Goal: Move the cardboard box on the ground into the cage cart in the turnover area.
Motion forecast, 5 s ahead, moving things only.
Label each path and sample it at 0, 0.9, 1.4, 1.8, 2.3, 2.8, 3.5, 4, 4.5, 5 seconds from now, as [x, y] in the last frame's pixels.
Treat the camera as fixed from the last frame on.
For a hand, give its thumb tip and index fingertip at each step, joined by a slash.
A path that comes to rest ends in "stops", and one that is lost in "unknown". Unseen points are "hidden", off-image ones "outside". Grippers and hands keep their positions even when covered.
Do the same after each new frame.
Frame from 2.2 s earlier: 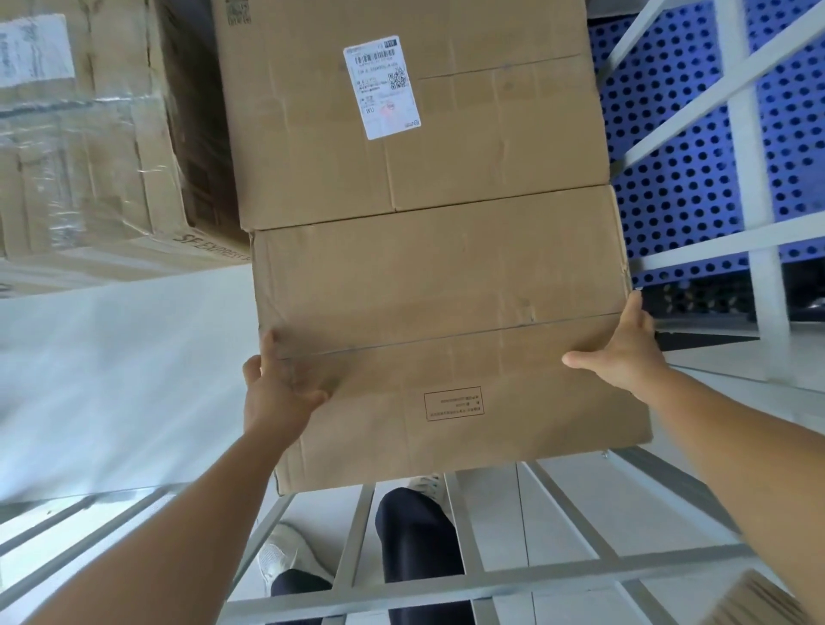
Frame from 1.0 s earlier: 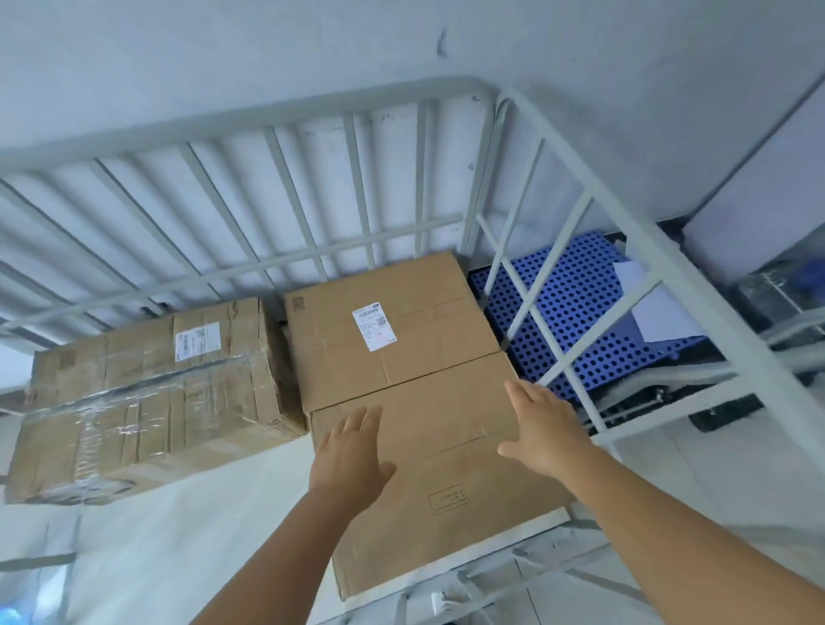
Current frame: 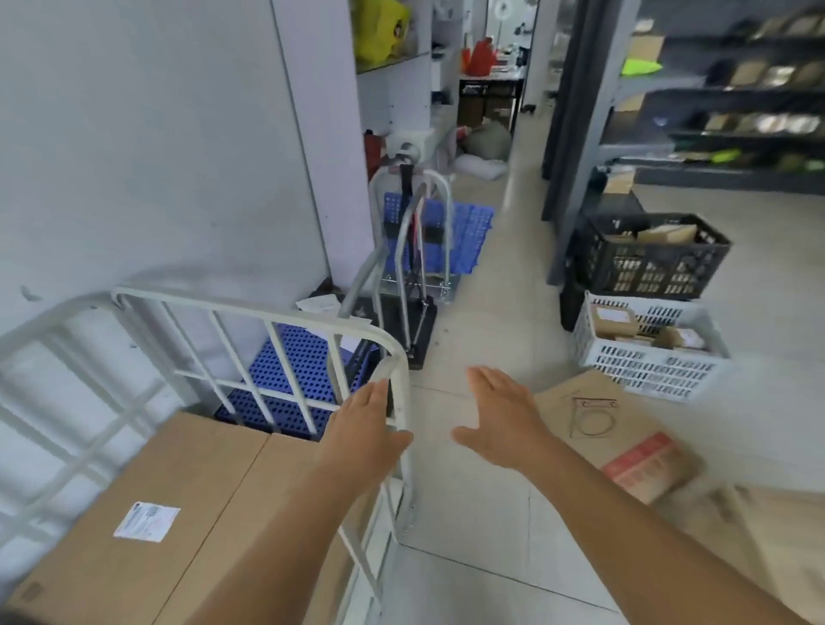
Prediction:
large cardboard box with white label and QR code: [786, 541] [786, 541] [786, 541] [786, 541] [786, 541] outside outside outside outside outside
left hand: [411, 422]/[384, 368] outside/[821, 512] outside outside outside outside outside outside outside outside
right hand: [451, 421]/[467, 359] outside outside outside outside outside outside outside outside outside

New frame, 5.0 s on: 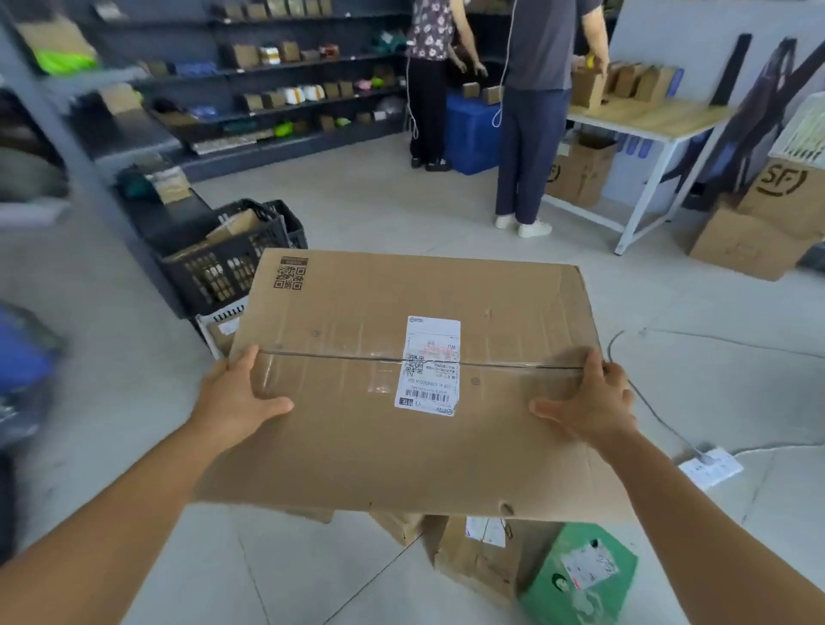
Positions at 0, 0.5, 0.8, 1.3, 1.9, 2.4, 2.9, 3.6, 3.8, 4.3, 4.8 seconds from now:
large cardboard box with white label and QR code: [419, 374] [262, 400] outside hidden hidden hidden hidden hidden hidden hidden hidden
left hand: [293, 401]/[249, 342] [40, 525]/outside outside unknown
right hand: [530, 402]/[588, 352] [395, 380]/[435, 305] [211, 421]/[269, 310] unknown

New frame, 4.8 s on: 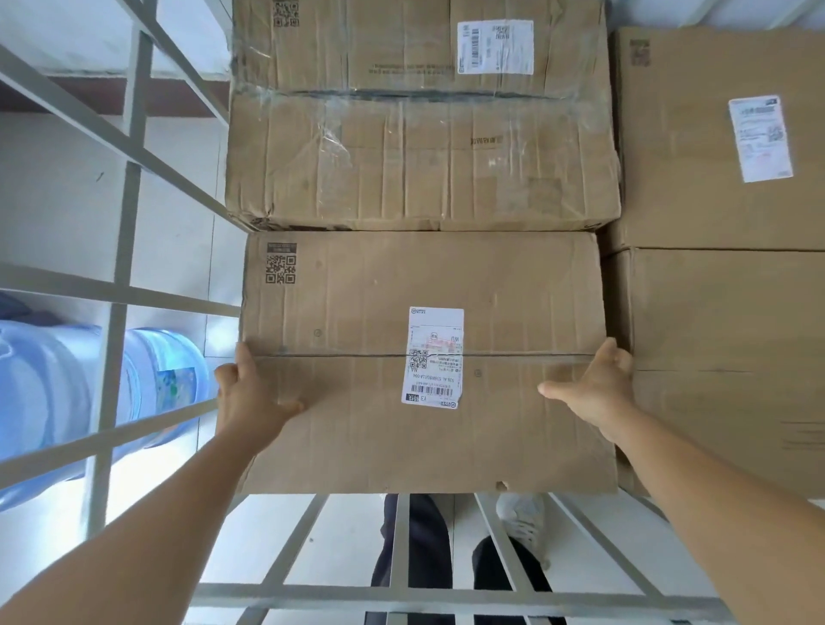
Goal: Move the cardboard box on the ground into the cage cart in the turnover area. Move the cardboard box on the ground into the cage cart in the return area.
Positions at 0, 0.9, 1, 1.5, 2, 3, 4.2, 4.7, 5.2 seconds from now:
left hand: [305, 404]/[249, 343] [356, 387]/[323, 325] [377, 379]/[348, 311] [713, 486]/[671, 295] unknown
right hand: [539, 384]/[613, 337] [542, 390]/[589, 329] [551, 391]/[601, 318] outside unknown

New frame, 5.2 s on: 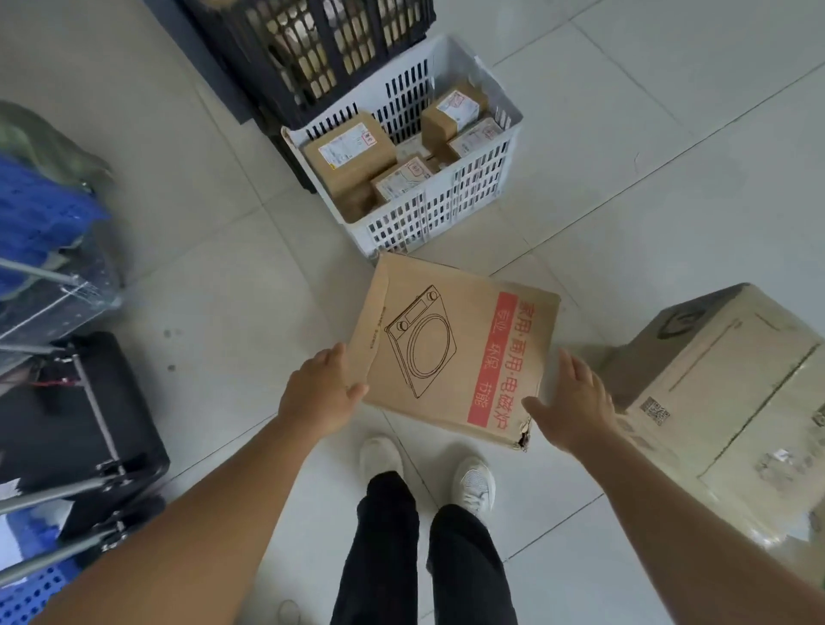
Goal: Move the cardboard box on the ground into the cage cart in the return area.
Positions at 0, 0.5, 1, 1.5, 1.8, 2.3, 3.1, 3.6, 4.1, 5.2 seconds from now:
induction cooker box with red stripe: [454, 348] [449, 349] [456, 354] [440, 348] [423, 333] [342, 411] hidden hidden hidden hidden
left hand: [365, 378]/[339, 338] [373, 346]/[357, 318] [380, 350]/[364, 321] [352, 359]/[328, 328] [302, 368]/[265, 331] [111, 571]/outside unknown
right hand: [525, 394]/[568, 344] [505, 387]/[543, 361] [503, 385]/[539, 355] [519, 370]/[559, 332] [530, 352]/[573, 301] [537, 411]/[594, 310] unknown

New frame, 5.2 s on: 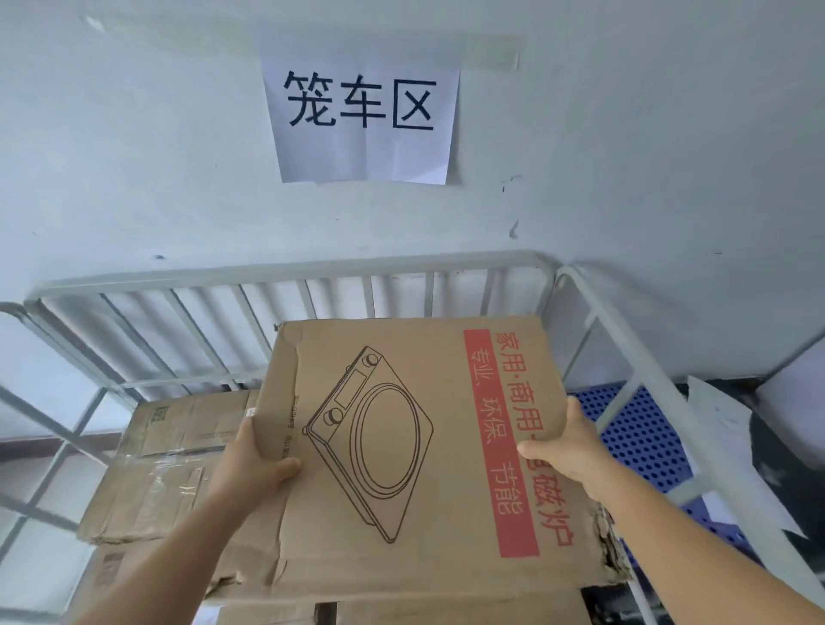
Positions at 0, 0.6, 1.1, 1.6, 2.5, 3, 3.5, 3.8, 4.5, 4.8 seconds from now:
induction cooker box with red stripe: [415, 451] [445, 424] [446, 429] [441, 430] [445, 435] [445, 435] [445, 435] hidden hidden hidden
left hand: [300, 465]/[263, 425] [373, 442]/[335, 410] [375, 450]/[341, 420] [372, 457]/[341, 425] [333, 489]/[309, 442] outside unknown
right hand: [515, 447]/[551, 406] [509, 425]/[535, 401] [513, 433]/[532, 408] [502, 437]/[521, 410] [426, 469]/[438, 404] outside/[169, 531] outside unknown

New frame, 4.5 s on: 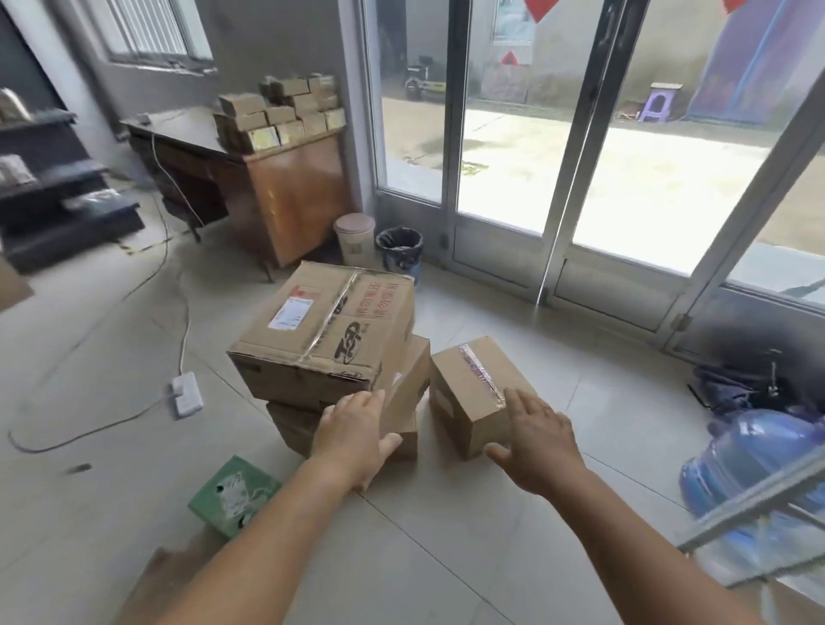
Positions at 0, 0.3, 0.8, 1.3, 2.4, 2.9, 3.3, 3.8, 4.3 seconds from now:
TOP logo cardboard box with red text: [329, 329] [329, 329] [329, 329] [340, 325] [351, 313] [383, 279] [479, 257] [700, 241] outside
left hand: [401, 424]/[382, 377] [323, 384]/[300, 350] [310, 342]/[278, 332] [310, 342]/[266, 347] [304, 334]/[257, 337] [315, 284]/[276, 265] [401, 247]/[368, 219] [591, 214]/[554, 170] outside
right hand: [482, 436]/[508, 379] [409, 379]/[428, 331] [379, 304]/[386, 273] [363, 289]/[365, 264] [378, 274]/[391, 249] [434, 252]/[472, 221] [545, 241]/[609, 210] outside unknown

